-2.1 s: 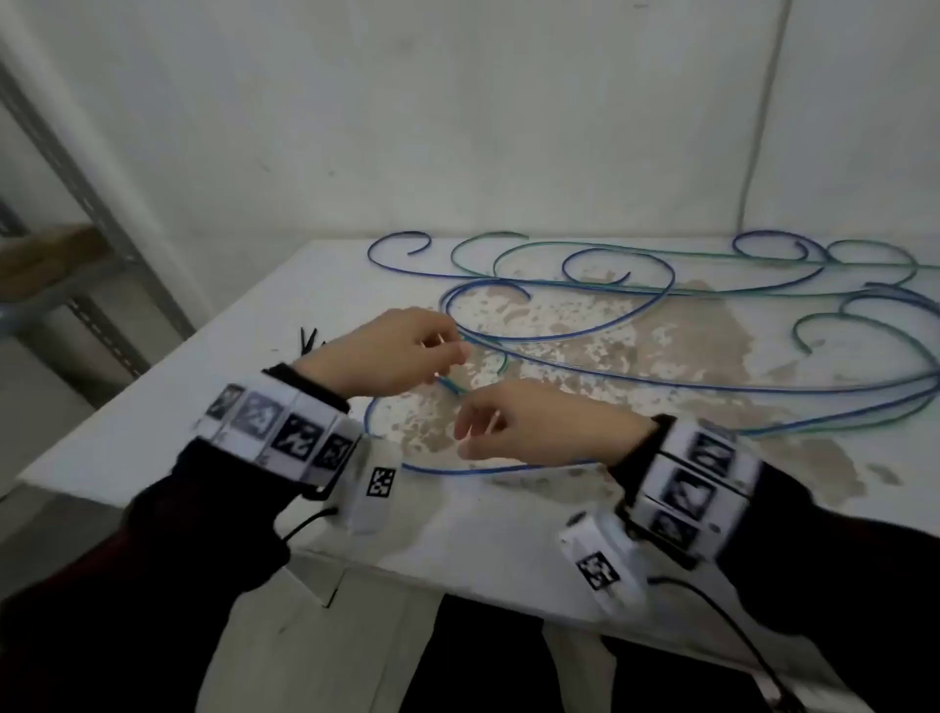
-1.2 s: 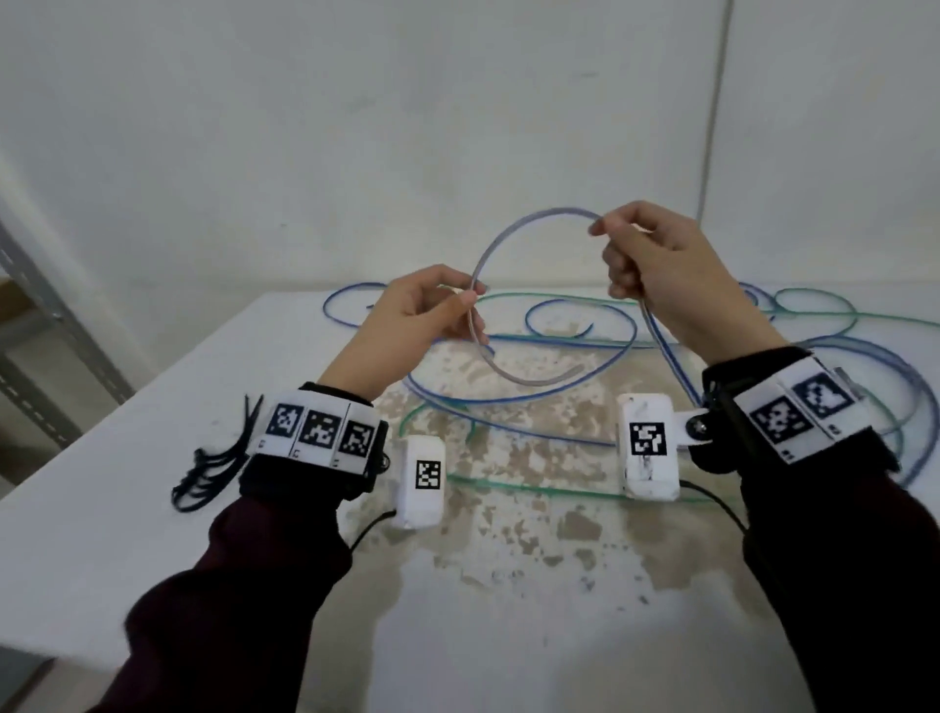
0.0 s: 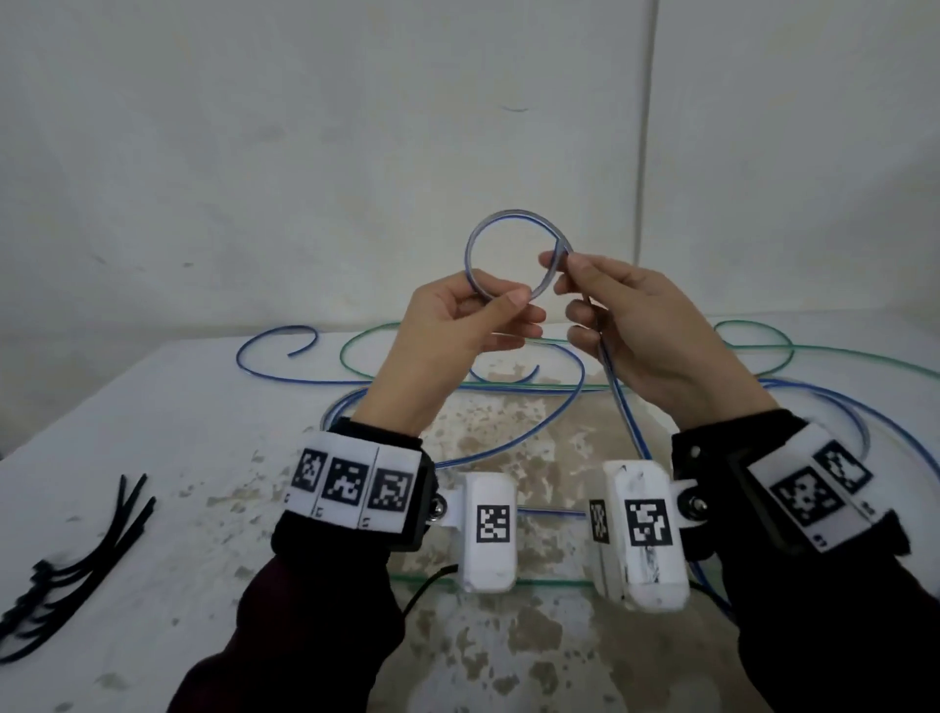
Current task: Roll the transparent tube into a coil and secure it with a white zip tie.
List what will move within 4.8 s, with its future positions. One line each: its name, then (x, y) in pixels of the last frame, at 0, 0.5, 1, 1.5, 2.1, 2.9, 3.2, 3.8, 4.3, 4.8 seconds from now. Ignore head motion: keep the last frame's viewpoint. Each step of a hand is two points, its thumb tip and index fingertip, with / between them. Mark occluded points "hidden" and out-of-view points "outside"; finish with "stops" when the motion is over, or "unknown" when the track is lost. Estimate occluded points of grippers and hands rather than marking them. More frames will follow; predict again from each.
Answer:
transparent tube with a blue stripe: (517, 256) (539, 354) (509, 319) (511, 332) (528, 322) (530, 299) (523, 327) (536, 343) (505, 280) (518, 281)
left hand: (520, 297)/(525, 300) (531, 291)/(541, 327) (488, 264)/(485, 306) (492, 269)/(496, 318) (494, 277)/(508, 307) (503, 260)/(494, 282) (503, 269)/(498, 308) (522, 297)/(527, 328) (466, 230)/(475, 274) (480, 242)/(491, 276)
right hand: (568, 259)/(539, 262) (527, 283)/(521, 298) (544, 281)/(511, 323) (528, 279)/(513, 332) (549, 272)/(541, 314) (560, 252)/(543, 294) (535, 264)/(530, 317) (535, 279)/(539, 328) (549, 270)/(505, 295) (553, 258)/(551, 299)

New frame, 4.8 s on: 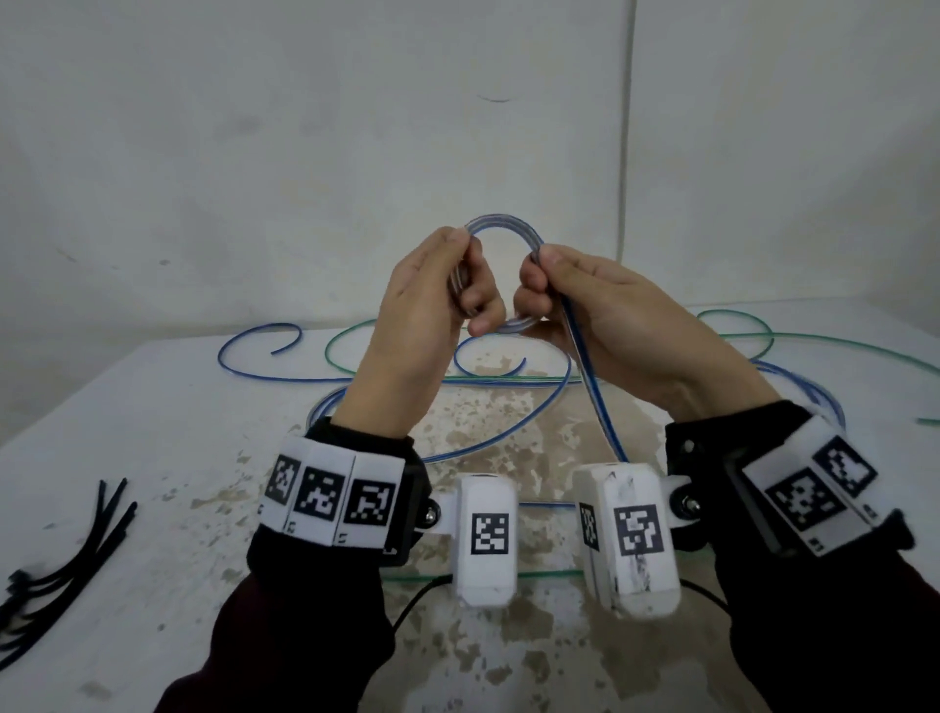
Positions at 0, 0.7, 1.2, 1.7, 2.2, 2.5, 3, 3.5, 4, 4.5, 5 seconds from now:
transparent tube with a blue stripe: (502, 273) (527, 352) (510, 294) (513, 291) (520, 327) (517, 296) (512, 294) (513, 289) (519, 294) (523, 293) (483, 272)
left hand: (463, 235)/(475, 269) (520, 299)/(522, 341) (485, 243)/(492, 286) (490, 242)/(501, 289) (513, 267)/(515, 317) (495, 242)/(493, 295) (483, 249)/(500, 282) (482, 236)/(493, 282) (495, 245)/(503, 292) (497, 246)/(505, 289) (450, 217)/(459, 262)
right hand: (536, 250)/(536, 291) (523, 291)/(532, 338) (535, 250)/(531, 298) (543, 238)/(536, 292) (533, 246)/(543, 302) (540, 236)/(546, 292) (548, 238)/(538, 291) (547, 233)/(533, 285) (549, 227)/(545, 283) (550, 228)/(540, 275) (532, 246)/(489, 270)

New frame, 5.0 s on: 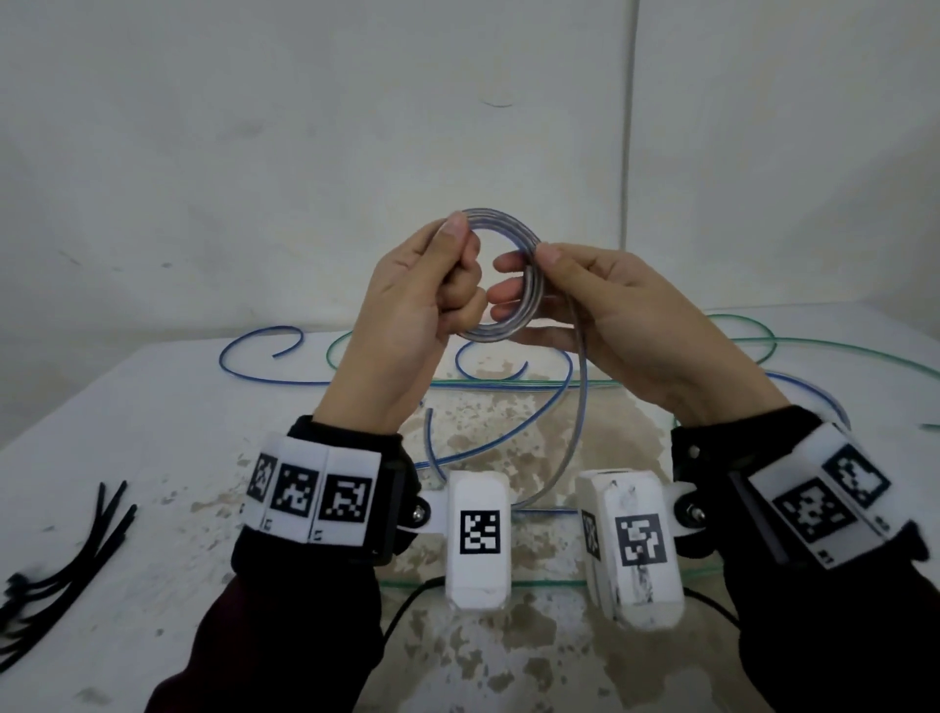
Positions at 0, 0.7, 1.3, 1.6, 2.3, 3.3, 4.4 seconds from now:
transparent tube with a blue stripe: (488, 275) (514, 329) (532, 309) (537, 343) (537, 356) (529, 279) (550, 325)
left hand: (454, 219)/(464, 264) (504, 275)/(507, 319) (502, 266)/(516, 304) (520, 301)/(531, 331) (525, 310)/(521, 344) (486, 242)/(504, 284) (532, 306)/(545, 308)
right hand: (536, 249)/(494, 273) (526, 257)/(535, 314) (558, 243)/(548, 294) (539, 272)/(541, 324) (535, 283)/(543, 313) (570, 228)/(549, 270) (561, 253)/(561, 304)

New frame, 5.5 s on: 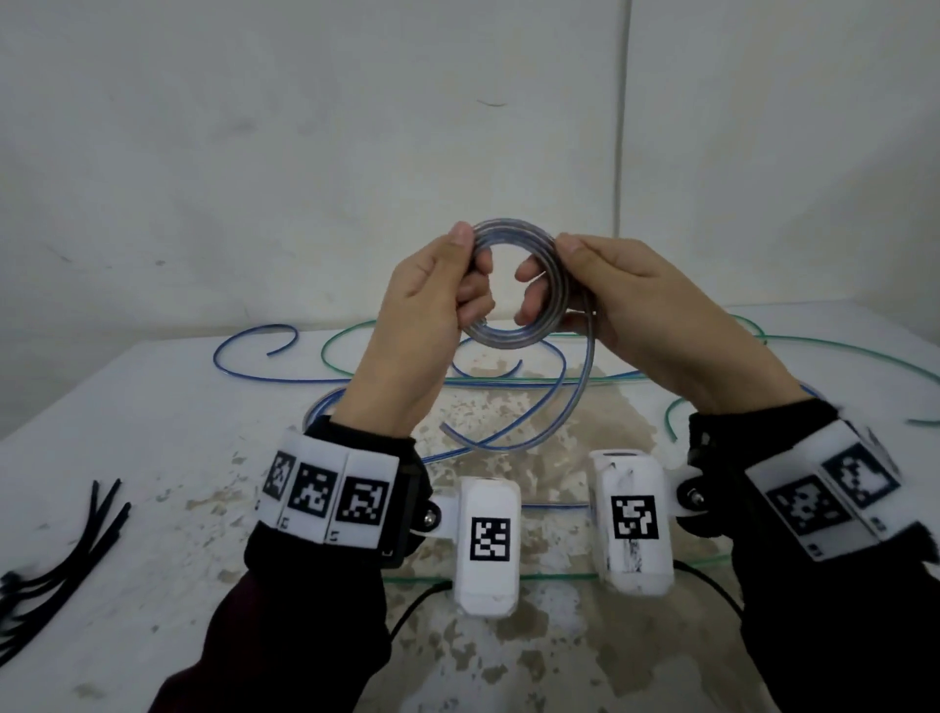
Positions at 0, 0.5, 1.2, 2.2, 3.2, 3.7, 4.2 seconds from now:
transparent tube with a blue stripe: (510, 284) (513, 287) (510, 285) (513, 303) (537, 292) (534, 359) (496, 301)
left hand: (461, 230)/(490, 267) (478, 228)/(491, 282) (476, 232)/(475, 272) (488, 249)/(493, 292) (495, 263)/(522, 292) (526, 297)/(531, 347) (456, 239)/(472, 288)
right hand: (557, 236)/(521, 278) (554, 233)/(518, 276) (563, 242)/(521, 273) (552, 249)/(514, 294) (575, 222)/(572, 279) (533, 281)/(519, 338) (540, 252)/(503, 297)

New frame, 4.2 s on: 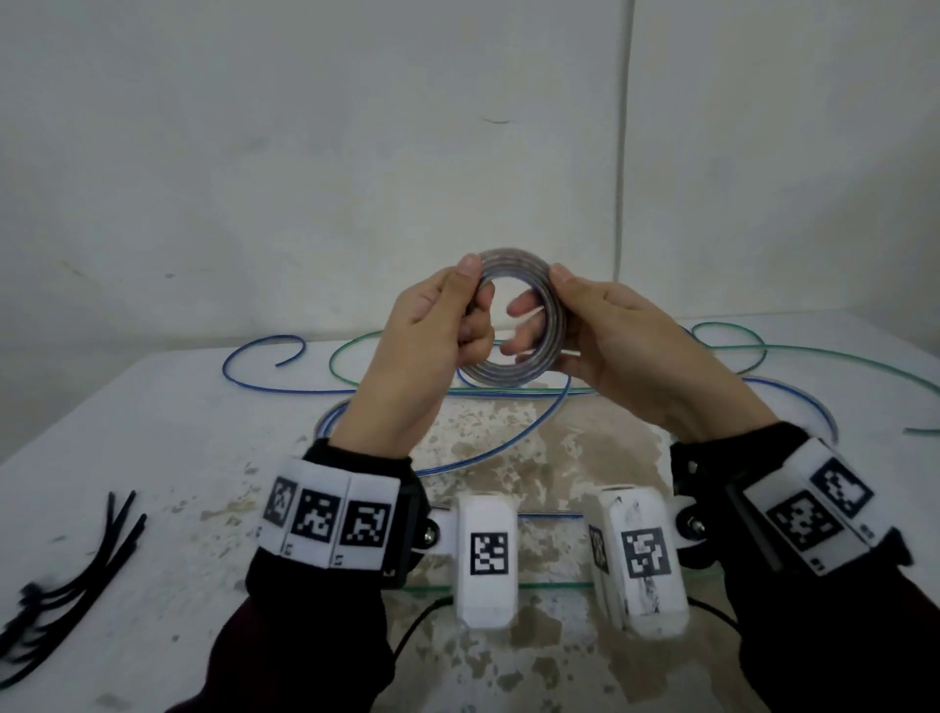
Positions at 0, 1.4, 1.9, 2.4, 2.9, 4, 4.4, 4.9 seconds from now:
transparent tube with a blue stripe: (508, 318) (245, 532) (445, 414) (486, 368) (452, 343) (418, 336) (433, 332) (432, 327)
white zip tie: hidden hidden (426, 384) (481, 362) (455, 320) (430, 264) (444, 265) (451, 280)
left hand: (470, 259)/(486, 307) (153, 420)/(143, 443) (407, 341)/(435, 351) (472, 303)/(477, 299) (444, 279)/(446, 301) (407, 259)/(403, 277) (419, 255)/(418, 274) (432, 254)/(440, 271)
right hand: (550, 270)/(515, 314) (261, 466)/(253, 520) (446, 362)/(458, 407) (491, 314)/(500, 358) (456, 285)/(458, 332) (436, 256)/(449, 308) (444, 257)/(462, 305) (445, 241)/(455, 295)

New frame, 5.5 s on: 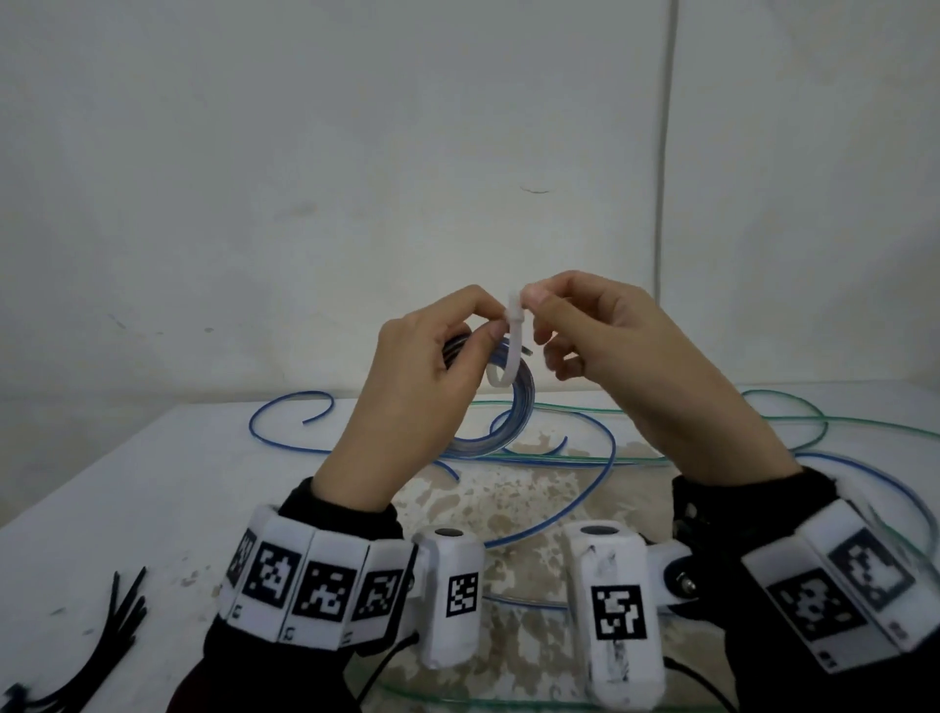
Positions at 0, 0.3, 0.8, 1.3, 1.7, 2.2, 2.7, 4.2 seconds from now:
transparent tube with a blue stripe: (483, 397) (495, 411) (514, 430) (514, 419) (519, 421) (519, 413) (543, 408) (510, 402)
white zip tie: (511, 338) (534, 357) (556, 350) (536, 330) (541, 334) (539, 324) (563, 327) (519, 334)
left hand: (505, 319)/(511, 339) (516, 339)/(529, 358) (532, 346)/(538, 376) (519, 329)/(542, 343) (520, 330)/(532, 364) (513, 319)/(536, 340) (529, 338)/(568, 345) (510, 318)/(539, 328)
right hand: (519, 293)/(513, 322) (531, 310)/(540, 328) (581, 257)/(592, 281) (533, 303)/(546, 321) (544, 294)/(553, 313) (539, 293)/(556, 308) (563, 281)/(567, 290) (531, 351)/(522, 350)

